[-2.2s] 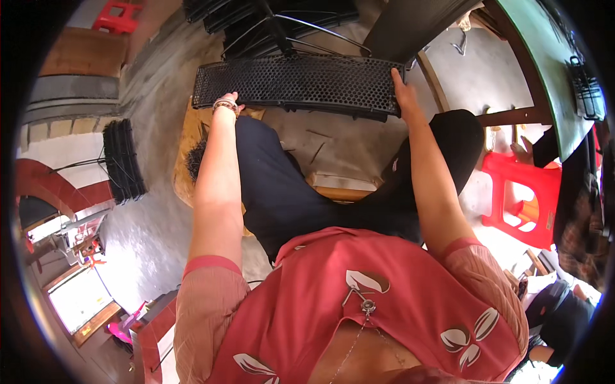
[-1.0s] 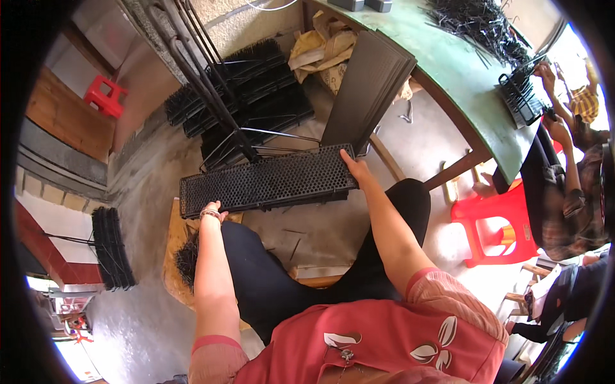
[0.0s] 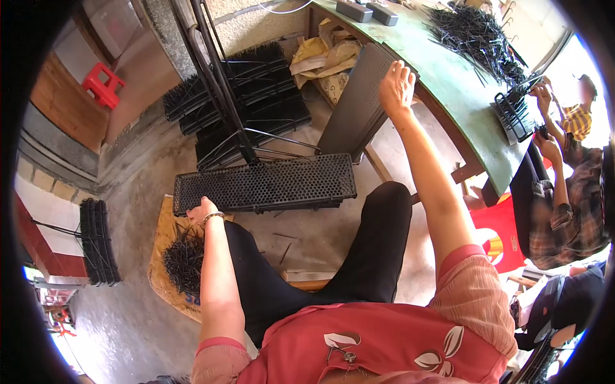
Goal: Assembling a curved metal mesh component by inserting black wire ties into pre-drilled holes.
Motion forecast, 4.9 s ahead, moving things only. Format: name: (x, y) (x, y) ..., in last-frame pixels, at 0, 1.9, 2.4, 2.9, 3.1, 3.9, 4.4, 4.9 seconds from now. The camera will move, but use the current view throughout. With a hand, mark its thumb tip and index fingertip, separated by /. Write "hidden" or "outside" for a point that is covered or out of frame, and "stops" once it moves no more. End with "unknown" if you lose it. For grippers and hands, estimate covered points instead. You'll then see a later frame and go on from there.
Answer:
gray perforated sheet: (365, 101) (332, 120) (451, 210) (491, 250) (479, 264) (463, 260) (448, 252) (432, 245)
left hand: (206, 200)/(189, 212) (207, 199)/(189, 204) (295, 205)/(302, 209) (315, 186)/(323, 195) (312, 186)/(320, 192) (296, 197)/(305, 204) (335, 223)/(343, 233) (349, 216)/(349, 215)
right hand: (391, 81)/(398, 64) (371, 39)/(372, 35) unknown

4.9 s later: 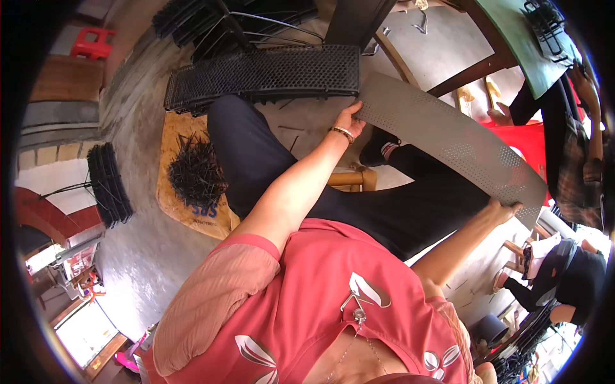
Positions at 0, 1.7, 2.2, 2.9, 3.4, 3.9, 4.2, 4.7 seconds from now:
gray perforated sheet: (454, 137) (409, 100) (405, 102) (393, 101) (367, 96) (353, 92) (356, 89) (297, 91)
left hand: (358, 101)/(359, 101) (331, 109)/(316, 95) (324, 110)/(313, 100) (308, 118)/(301, 103) (272, 113)/(260, 101) (267, 109)/(263, 101) (267, 108)/(266, 103) (235, 113)/(235, 112)
right hand: (525, 202)/(523, 187) (487, 134)/(482, 125) (480, 134)/(473, 131) (466, 134)/(461, 126) (435, 119)/(425, 105) (411, 111)/(401, 100) (383, 103)/(370, 98) (412, 92)/(403, 95)

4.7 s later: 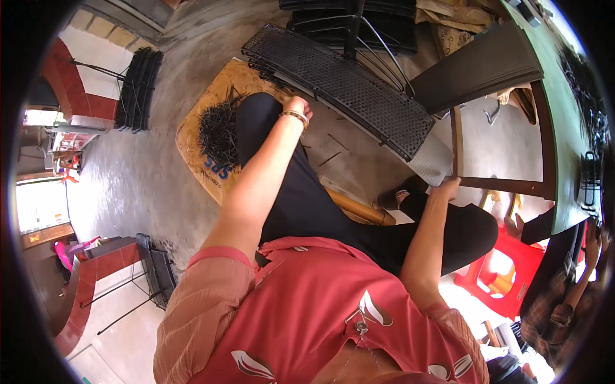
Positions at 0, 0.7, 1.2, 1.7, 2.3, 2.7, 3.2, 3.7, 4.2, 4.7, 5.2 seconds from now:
black metal mesh rack: (341, 84) (345, 87) (349, 88) (341, 86) (349, 85) (346, 83) (350, 80) (342, 85) (354, 89) stops
gray perforated sheet: (370, 117) (345, 93) (344, 95) (339, 92) (347, 91) (345, 90) (348, 88) (340, 92) (352, 96) stops
left hand: (306, 101)/(306, 100) (298, 86)/(301, 81) (287, 70)/(294, 76) (296, 69)/(297, 80) (309, 76)/(301, 88) (304, 76)/(296, 83) (246, 62)/(242, 65) (235, 76)/(239, 86) (237, 77)/(240, 85) (246, 69)/(240, 86) (250, 69)/(242, 87)
right hand: (460, 174)/(450, 171) (442, 155)/(436, 161) (430, 140)/(420, 135) (437, 121)/(433, 132) (445, 104)/(443, 110) (446, 99)/(442, 101) (453, 96)/(451, 105) (446, 96)/(441, 110) (447, 94)/(450, 105) (450, 98)/(446, 106) (449, 98)/(446, 111)

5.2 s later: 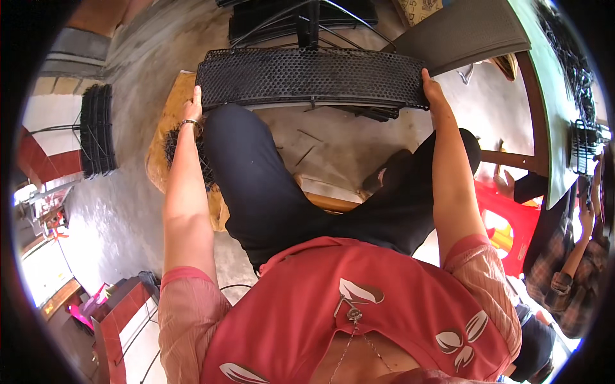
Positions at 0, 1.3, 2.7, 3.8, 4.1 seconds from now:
left hand: (198, 85)/(196, 104) (193, 116)/(190, 120) (166, 148)/(158, 145) (187, 117)/(181, 108) (189, 124)/(187, 117)
right hand: (423, 70)/(420, 82) (403, 76)/(412, 66) (314, 154)/(314, 148) (323, 117)/(322, 108) unknown

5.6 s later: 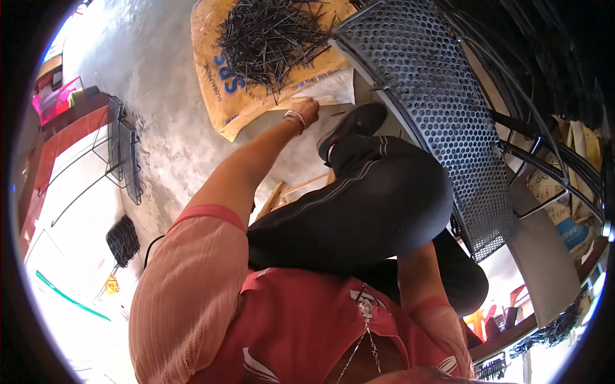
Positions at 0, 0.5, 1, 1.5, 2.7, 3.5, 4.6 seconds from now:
yellow woven sack: (269, 53) (269, 53) (269, 53) (269, 53) (287, 46) (271, 57) (263, 61)
pile of black wire ties: (269, 40) (269, 40) (269, 40) (269, 40) (269, 40) (234, 79) (235, 90)
single black wire tie: (338, 113) (346, 109) (305, 115) (267, 122) hidden hidden hidden
left hand: (314, 115)/(313, 112) (335, 111)/(333, 108) (308, 117)/(306, 116) (273, 115)/(270, 113) (270, 101)/(279, 108) (250, 131)/(256, 133) (242, 137)/(244, 138)

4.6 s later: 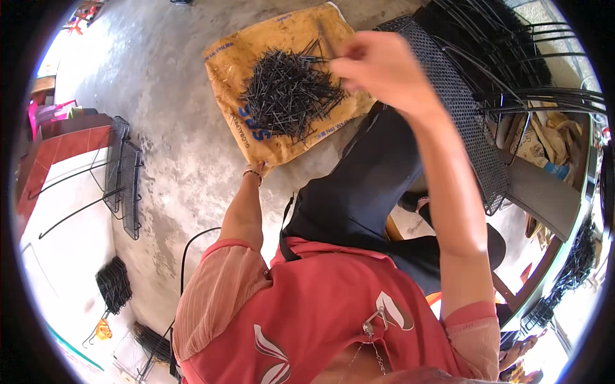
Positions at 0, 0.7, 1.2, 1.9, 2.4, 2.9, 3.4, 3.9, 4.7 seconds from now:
yellow woven sack: (288, 86) (298, 101) (303, 93) stops
pile of black wire ties: (290, 92) (299, 105) (301, 105) (306, 108) (305, 105) (303, 105) (305, 104) (305, 104) (296, 105)
left hand: (262, 159)/(262, 161) (289, 180)/(289, 185) (284, 114)/(257, 101) (288, 109)/(265, 110) (291, 106)/(261, 109) (295, 109)/(266, 108) (299, 110)/(277, 105) (296, 108)/(273, 104) (273, 103)/(263, 98)
right hand: (335, 67)/(341, 60) (396, 78)/(391, 68) (399, 78)/(395, 67) (401, 82)/(398, 72) (398, 78)/(395, 68) (392, 78)/(388, 67) (393, 78)/(390, 66) (394, 77)/(389, 67) (385, 75)/(381, 64)

